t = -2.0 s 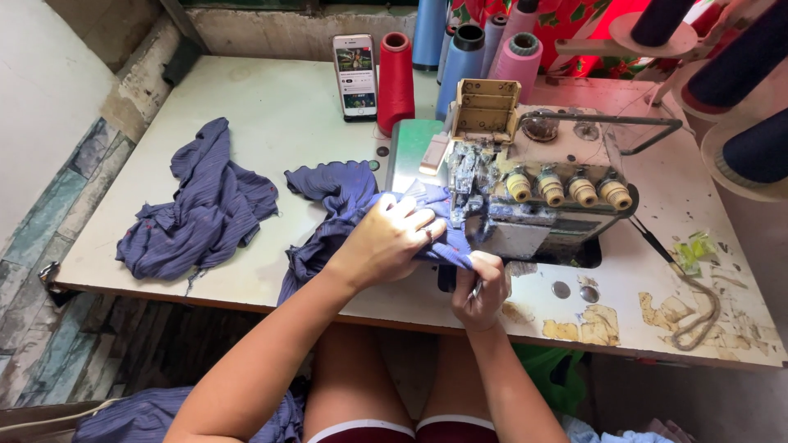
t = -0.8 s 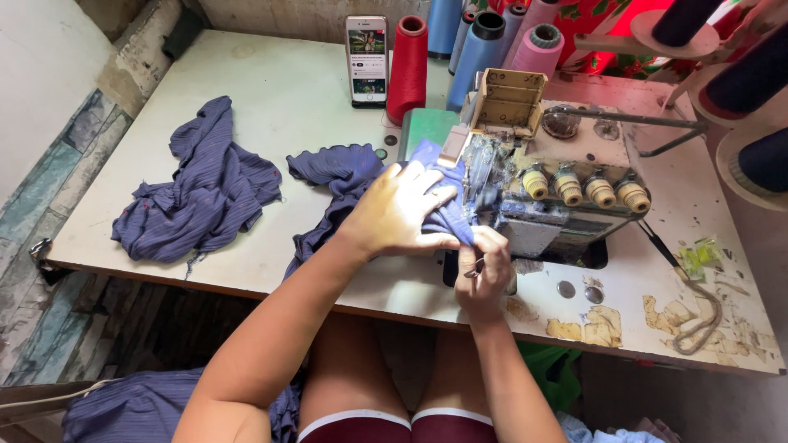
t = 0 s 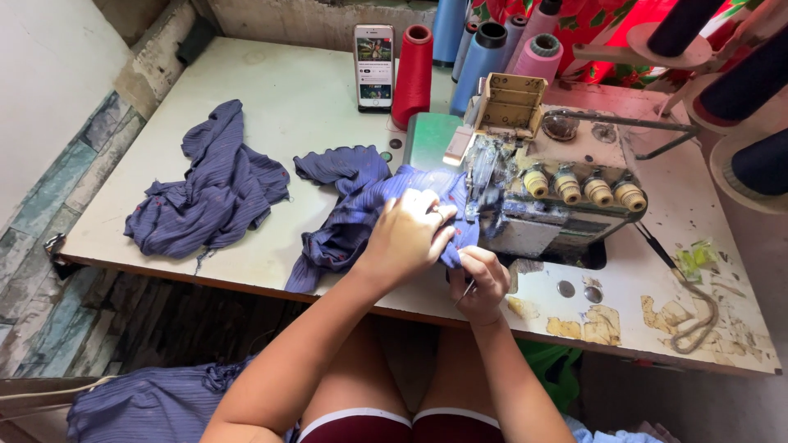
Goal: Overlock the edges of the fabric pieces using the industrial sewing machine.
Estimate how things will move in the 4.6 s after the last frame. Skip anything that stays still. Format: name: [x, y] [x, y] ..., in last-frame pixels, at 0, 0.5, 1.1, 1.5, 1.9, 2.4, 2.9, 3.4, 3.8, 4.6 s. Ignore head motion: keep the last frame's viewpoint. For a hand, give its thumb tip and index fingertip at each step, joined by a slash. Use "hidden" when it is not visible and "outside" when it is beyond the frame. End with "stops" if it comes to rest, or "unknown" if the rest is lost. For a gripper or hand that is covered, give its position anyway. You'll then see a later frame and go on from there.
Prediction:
blue ribbed garment with ruffled edges: [369, 209] [367, 211] [375, 213] [378, 210] [374, 208] [375, 214] [378, 222] [382, 225] [383, 230] [373, 217]
metal thread snips: [469, 287] [470, 279] [481, 263] stops
left hand: [452, 230]/[450, 214] [445, 211]/[442, 191] [449, 247]/[440, 243] [463, 238]/[466, 226] [437, 229]/[439, 207] [437, 239]/[425, 224] [441, 258]/[446, 242] [452, 275]/[458, 255] [454, 278]/[461, 267] [434, 269]/[423, 257]
right hand: [452, 258]/[456, 258] [454, 249]/[458, 247] [458, 244]/[473, 235] [461, 249]/[463, 245] [457, 246]/[459, 242] [457, 247]/[464, 244] [456, 247]/[467, 239] [458, 248]/[463, 243] [460, 245]/[468, 235] [455, 244]/[467, 232]

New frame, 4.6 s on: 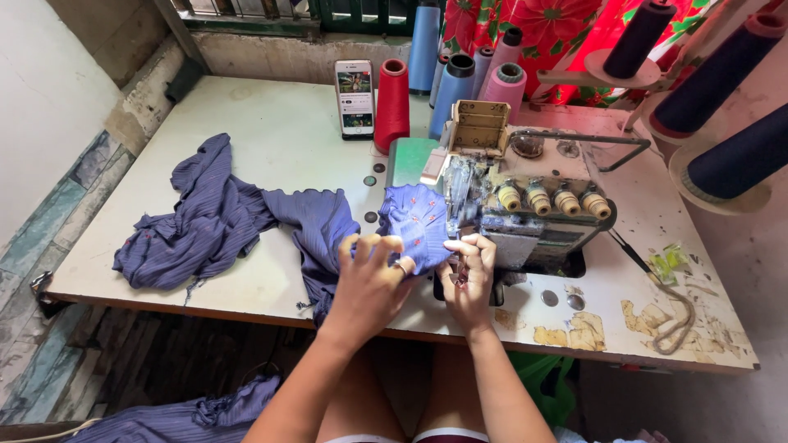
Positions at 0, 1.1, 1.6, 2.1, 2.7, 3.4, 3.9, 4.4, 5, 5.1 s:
blue ribbed garment with ruffled edges: [357, 236] [362, 242] [357, 241] [354, 238] [357, 238] [369, 222] [346, 248] [339, 246] [363, 249] [356, 253]
metal thread snips: [459, 273] [463, 276] [474, 276] [459, 236] [452, 218] [453, 303] [432, 298] [417, 308] [425, 249] [435, 238]
left hand: [417, 282]/[406, 271] [449, 255]/[444, 255] [436, 217]/[432, 201] [426, 207]/[409, 194] [425, 206]/[412, 201] [282, 132]/[294, 128] [389, 306]/[367, 275] [389, 303]/[372, 272] [365, 198]/[340, 177] [333, 197]/[337, 190]
right hand: [437, 258]/[447, 246] [445, 259]/[450, 251] [454, 252]/[461, 278] [456, 249]/[474, 242] [457, 235]/[465, 237] [428, 305]/[434, 277] [424, 294]/[418, 293] [402, 305]/[396, 294] [395, 255]/[400, 259] [406, 241]/[411, 230]

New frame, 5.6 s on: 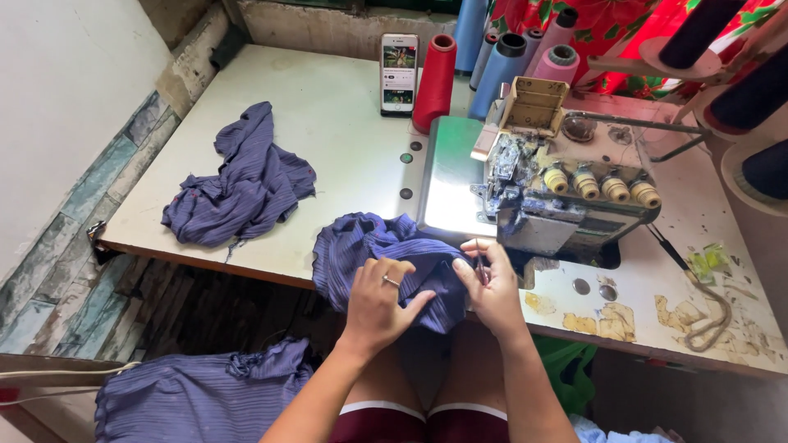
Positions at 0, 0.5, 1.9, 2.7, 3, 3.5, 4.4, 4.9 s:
blue ribbed garment with ruffled edges: [388, 258] [387, 259] [405, 280] [412, 272] [410, 268] [409, 266] [412, 268] [411, 281]
metal thread snips: [481, 267] [454, 283] [498, 279] [518, 245] [519, 244] [524, 248] [533, 256] [496, 245]
left hand: [427, 294]/[411, 272] [397, 265]/[400, 263] [378, 238]/[398, 229] [460, 220]/[456, 168] [470, 210]/[478, 195] [483, 203]/[489, 194] [445, 218]/[434, 211] [470, 225]/[470, 221]
right hand: [456, 260]/[465, 249] [426, 281]/[444, 264] [462, 276]/[466, 275] [485, 240]/[498, 254] [491, 240]/[502, 249] [497, 241]/[508, 249] [509, 240]/[521, 238] [470, 234]/[476, 232]

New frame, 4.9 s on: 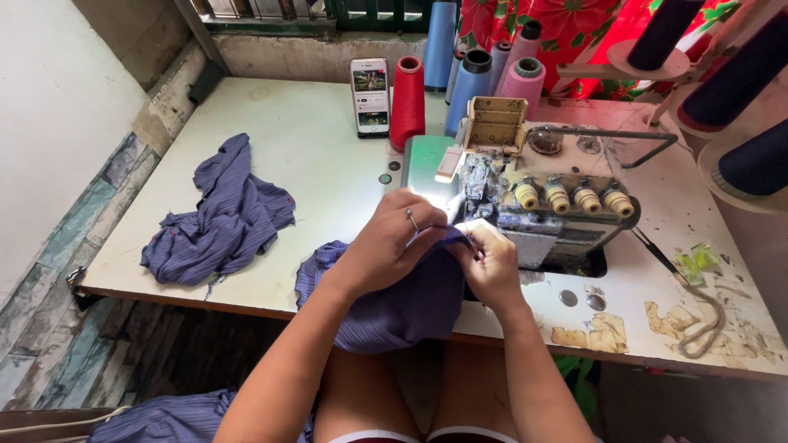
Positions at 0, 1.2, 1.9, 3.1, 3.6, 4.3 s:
blue ribbed garment with ruffled edges: [392, 293] [364, 242] stops
metal thread snips: [475, 251] [484, 297] [485, 290] [474, 296] [472, 279] [475, 277]
left hand: [442, 234]/[442, 230] [427, 245]/[447, 237] [442, 235]/[446, 237] [449, 244]/[448, 229] [450, 242]/[439, 218] [437, 260]/[418, 238]
right hand: [449, 242]/[455, 240] [474, 272]/[472, 273] [472, 266]/[472, 268] [460, 274]/[454, 273] [452, 262]/[458, 251] [451, 263]/[458, 254]

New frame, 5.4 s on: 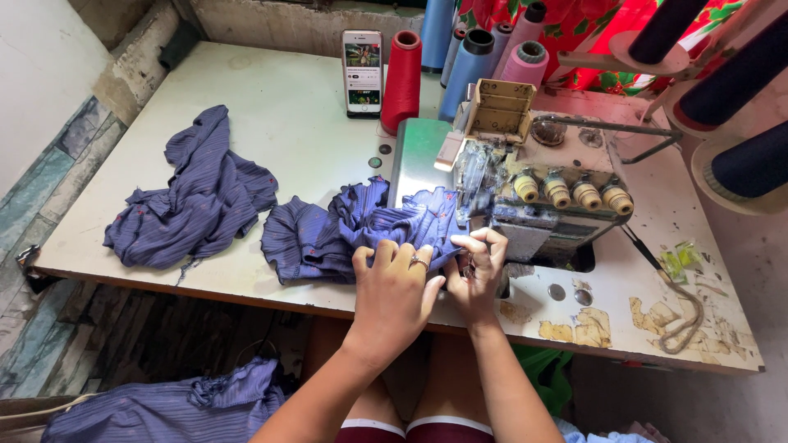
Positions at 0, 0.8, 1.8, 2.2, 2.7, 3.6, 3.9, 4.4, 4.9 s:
metal thread snips: [468, 266] [470, 269] [455, 280] [455, 280] [456, 279] [454, 279] [455, 281] [478, 281] [550, 287]
left hand: [441, 282]/[427, 254] [355, 253]/[368, 190] [437, 215]/[434, 216] [430, 210]/[428, 212] [433, 206]/[431, 211] [437, 206]/[429, 212] [447, 216]/[444, 217] [435, 291]/[434, 292] [447, 266]/[443, 278]
right hand: [444, 250]/[454, 241] [447, 251]/[450, 246] [439, 263]/[437, 258] [440, 262]/[437, 258] [440, 263]/[437, 259] [440, 263]/[437, 258] [439, 262]/[435, 259] [462, 264]/[458, 262] [534, 262]/[542, 266]

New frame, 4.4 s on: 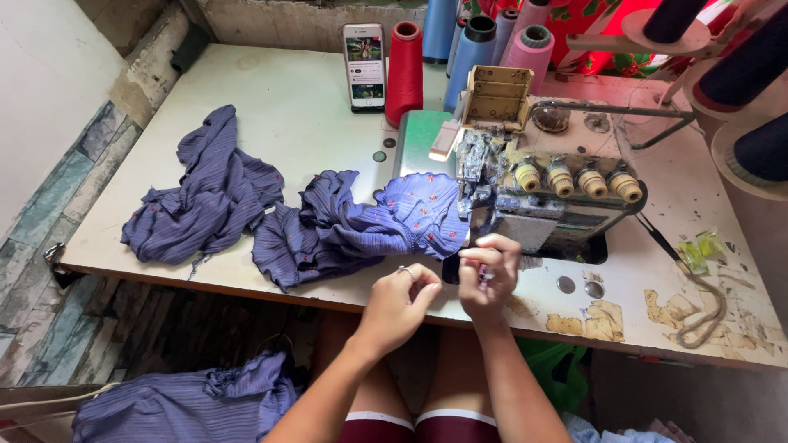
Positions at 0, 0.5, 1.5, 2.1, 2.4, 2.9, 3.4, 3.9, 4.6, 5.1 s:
blue ribbed garment with ruffled edges: [355, 228] [355, 228] [355, 228] [355, 228] [355, 228] [355, 228] [355, 228] [355, 230] [354, 247] [355, 249]
metal thread snips: [484, 276] [558, 282] [517, 278] [510, 277] [506, 282] [455, 232] [460, 227] [458, 285] [479, 279] [493, 279]
left hand: [439, 286]/[438, 287] [453, 261]/[449, 273] [428, 215]/[429, 214] [436, 206]/[433, 210] [436, 198]/[433, 204] [441, 199]/[434, 197] [444, 226]/[441, 223] [404, 258]/[399, 243] [444, 300]/[427, 311] [455, 278]/[450, 288]
right hand: [467, 259]/[462, 257] [542, 256]/[550, 261] [501, 257]/[503, 260] [490, 256]/[489, 261] [491, 255]/[482, 282] [445, 235]/[471, 241] [453, 230]/[473, 239] [450, 260]/[443, 253] [472, 257]/[461, 247] [472, 260]/[503, 240]

